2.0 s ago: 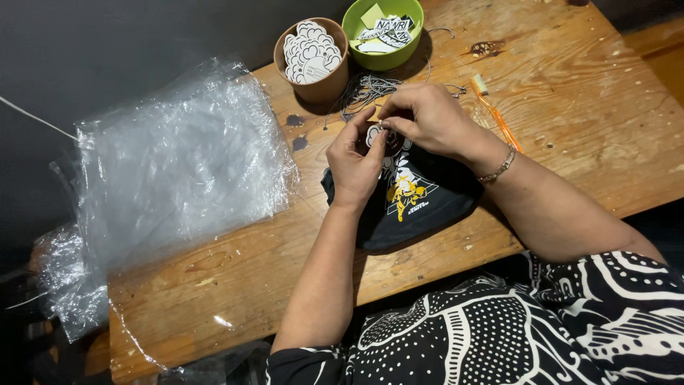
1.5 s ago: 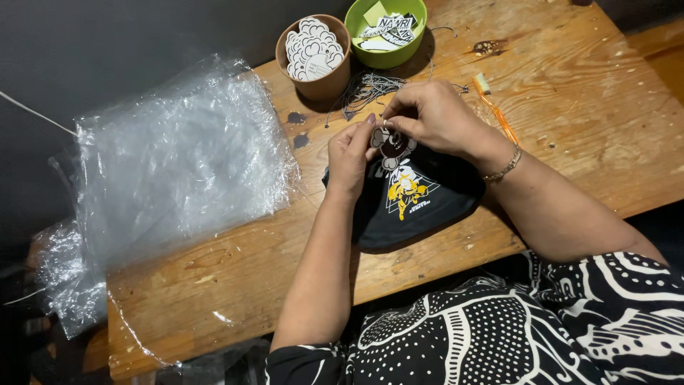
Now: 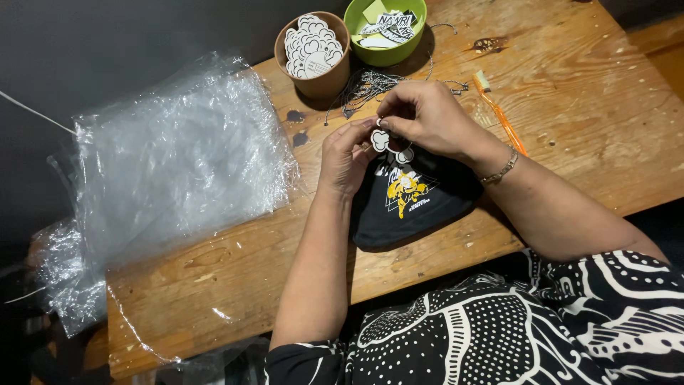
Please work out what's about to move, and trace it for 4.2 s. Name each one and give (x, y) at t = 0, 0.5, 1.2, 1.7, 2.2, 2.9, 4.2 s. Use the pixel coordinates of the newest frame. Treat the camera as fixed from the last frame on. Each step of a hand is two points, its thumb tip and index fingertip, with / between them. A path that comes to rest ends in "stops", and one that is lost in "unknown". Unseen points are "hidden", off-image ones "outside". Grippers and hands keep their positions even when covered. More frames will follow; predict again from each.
skull-and-crossbones hang tag: (393, 143) (392, 143) (390, 135) (388, 129) (386, 135) (392, 141) (386, 134)
right hand: (385, 125)/(381, 115) (381, 126)/(377, 117) (385, 113)/(383, 106) (390, 104)/(388, 105) (393, 115)/(386, 106) (382, 121)/(386, 117) (388, 113)/(385, 111)

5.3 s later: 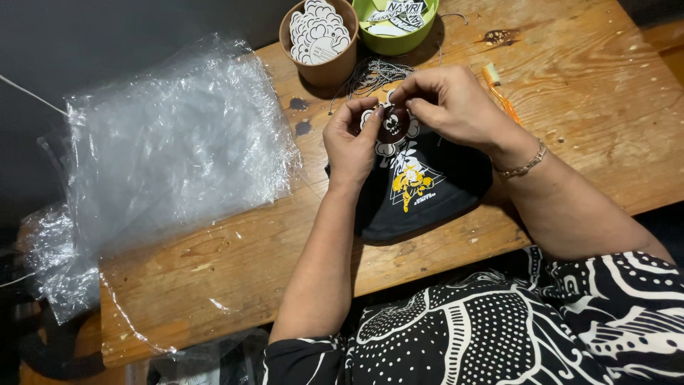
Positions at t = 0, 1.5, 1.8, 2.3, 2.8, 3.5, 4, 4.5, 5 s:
right hand: (410, 103)/(391, 104) (398, 102)/(401, 99) (390, 105)/(398, 105) (399, 88)/(403, 93) (404, 98)/(396, 95) (399, 100)/(403, 103) (400, 97)/(399, 95) (398, 99)/(398, 98) (398, 105)/(393, 102)

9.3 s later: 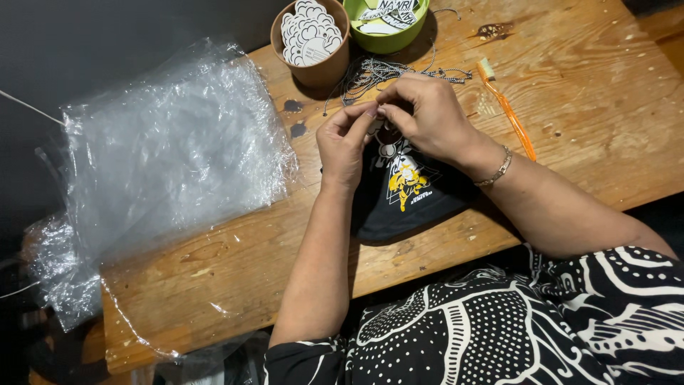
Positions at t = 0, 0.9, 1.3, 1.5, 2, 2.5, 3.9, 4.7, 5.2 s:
right hand: (382, 106)/(380, 101) (376, 106)/(386, 104) (387, 100)/(385, 100) (394, 104)/(386, 102) (390, 101)/(393, 99) (393, 100)/(394, 99) (390, 104)/(396, 103) stops

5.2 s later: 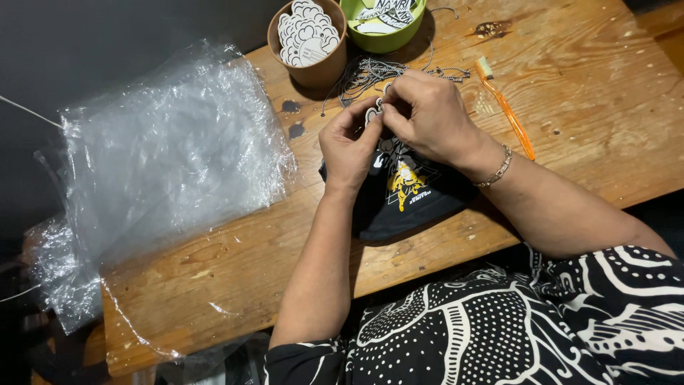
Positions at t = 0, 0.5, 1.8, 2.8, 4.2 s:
skull-and-crossbones hang tag: (385, 122) (385, 123) (387, 126) (400, 88) (416, 96)
thin gray tag string: hidden hidden (399, 85) (423, 77) (424, 74)
left hand: (380, 114)/(377, 100) (378, 115)/(377, 104) (377, 110)/(370, 93) (392, 71)/(387, 57) (410, 74)/(413, 72)
right hand: (386, 108)/(390, 104) (386, 107)/(393, 107) (403, 88)/(399, 87) (420, 64)/(426, 72) (427, 67)/(431, 68)

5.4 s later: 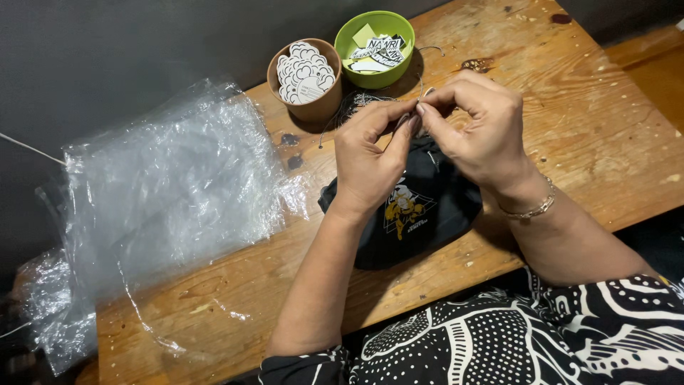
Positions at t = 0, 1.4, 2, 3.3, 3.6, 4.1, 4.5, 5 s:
thin gray tag string: (421, 109) (419, 108) (421, 115) (416, 115) (422, 113) (428, 117) (428, 122) (427, 124)
left hand: (415, 117)/(419, 106) (406, 116)/(409, 107) (405, 114)/(403, 110) (410, 117)/(402, 102) (409, 115)/(399, 102) (421, 123)/(412, 99) (427, 126)/(424, 106) (425, 129)/(416, 110)
right hand: (422, 100)/(427, 108) (419, 103)/(419, 104) (419, 110)/(426, 111) (417, 110)/(426, 114) (421, 107)/(431, 112) (430, 111)/(436, 116) (429, 116)/(438, 123) (428, 118)/(439, 123)

